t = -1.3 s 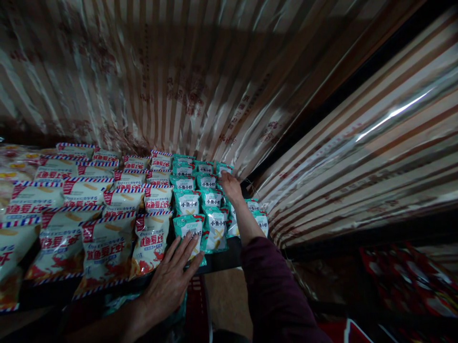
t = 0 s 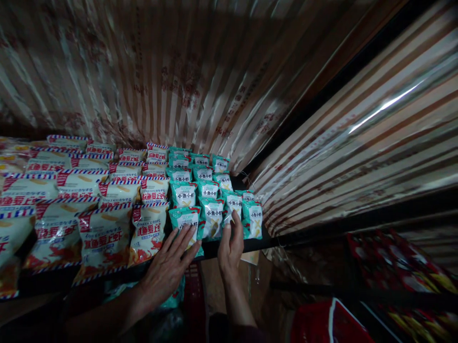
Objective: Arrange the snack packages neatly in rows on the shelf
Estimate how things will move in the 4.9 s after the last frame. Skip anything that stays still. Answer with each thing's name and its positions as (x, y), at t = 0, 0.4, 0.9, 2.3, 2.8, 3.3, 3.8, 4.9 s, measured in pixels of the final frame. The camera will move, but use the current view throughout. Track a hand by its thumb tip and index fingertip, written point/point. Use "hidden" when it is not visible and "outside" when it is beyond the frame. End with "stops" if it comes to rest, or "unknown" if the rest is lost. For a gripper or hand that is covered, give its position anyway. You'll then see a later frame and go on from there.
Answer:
left hand: (187, 258)/(202, 242) (185, 255)/(202, 246) (183, 254)/(199, 240) (184, 252)/(193, 233) (183, 251)/(193, 230) (180, 253)/(190, 231) (166, 265)/(184, 243) (155, 255)/(164, 239)
right hand: (229, 225)/(235, 211) (217, 232)/(225, 217) (213, 233)/(224, 217) (195, 223)/(203, 206) (194, 221)/(200, 204) (194, 229)/(202, 209) (185, 244)/(194, 223) (179, 244)/(190, 223)

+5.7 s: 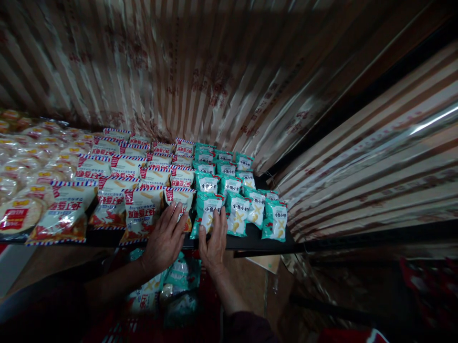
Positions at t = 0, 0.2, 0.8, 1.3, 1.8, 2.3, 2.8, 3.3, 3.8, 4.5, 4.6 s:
left hand: (183, 233)/(189, 214) (187, 235)/(191, 213) (189, 237)/(192, 215) (194, 249)/(201, 230) (197, 255)/(207, 239) (197, 247)/(207, 228) stops

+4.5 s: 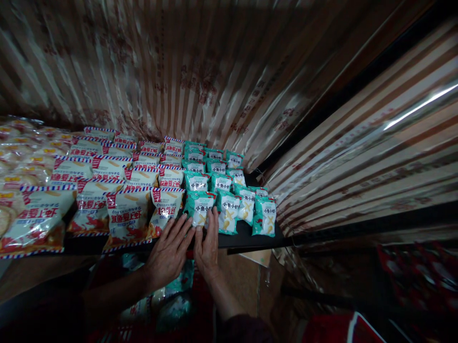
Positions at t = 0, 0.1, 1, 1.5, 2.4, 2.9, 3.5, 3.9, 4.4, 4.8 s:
right hand: (201, 229)/(209, 211) (200, 229)/(209, 210) (206, 219)/(215, 203) (206, 215)/(216, 199) (206, 216)/(215, 200) (205, 217)/(213, 201) (204, 221)/(212, 204) (206, 223)/(212, 206) (206, 226)/(213, 208) (208, 227)/(214, 209)

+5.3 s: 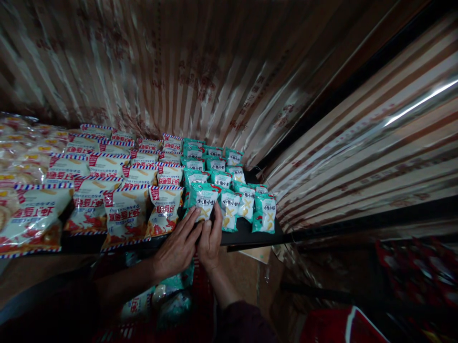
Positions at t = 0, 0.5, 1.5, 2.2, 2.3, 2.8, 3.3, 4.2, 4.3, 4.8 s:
left hand: (190, 240)/(208, 221) (188, 240)/(204, 219) (190, 242)/(204, 221) (161, 249)/(173, 228) (151, 251)/(162, 229) (121, 244)/(118, 222) (126, 241)/(130, 219) (133, 234)/(134, 213) (134, 235)/(135, 213) (162, 254)/(176, 235)
right hand: (208, 223)/(217, 206) (205, 221)/(211, 205) (205, 223)/(213, 206) (177, 240)/(177, 221) (171, 242)/(170, 222) (155, 239)/(161, 216) (151, 230)/(164, 208) (154, 231)/(158, 210) (154, 231)/(158, 210) (184, 243)/(188, 224)

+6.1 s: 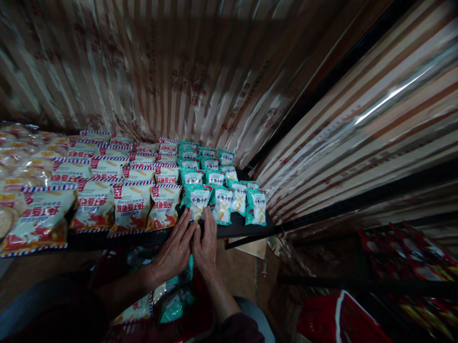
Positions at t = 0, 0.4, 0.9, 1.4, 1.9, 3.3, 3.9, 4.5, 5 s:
left hand: (186, 240)/(199, 221) (184, 241)/(198, 220) (186, 244)/(199, 224) (186, 245)/(199, 224) (184, 247)/(202, 231) (184, 248)/(199, 237) stops
right hand: (199, 226)/(205, 209) (199, 226)/(204, 209) (198, 221)/(200, 204) (200, 217)/(200, 201) (221, 218)/(226, 203) (222, 217)/(228, 204) (237, 214)/(244, 204) (237, 208)/(240, 201) (238, 207)/(241, 197)

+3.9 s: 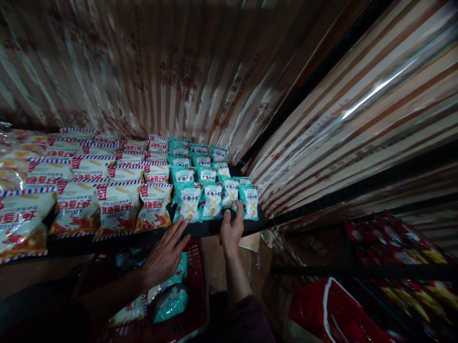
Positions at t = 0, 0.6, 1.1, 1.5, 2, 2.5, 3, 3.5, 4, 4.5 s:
left hand: (176, 248)/(191, 238) (177, 248)/(191, 238) (177, 248)/(191, 238) (186, 238)/(201, 227) (190, 225)/(204, 211) (184, 224)/(198, 209) stops
right hand: (229, 211)/(236, 201) (229, 205)/(232, 197) (230, 203)/(234, 193) (229, 200)/(230, 189) (228, 198)/(229, 188) (225, 197)/(231, 187) (228, 198)/(235, 186) stops

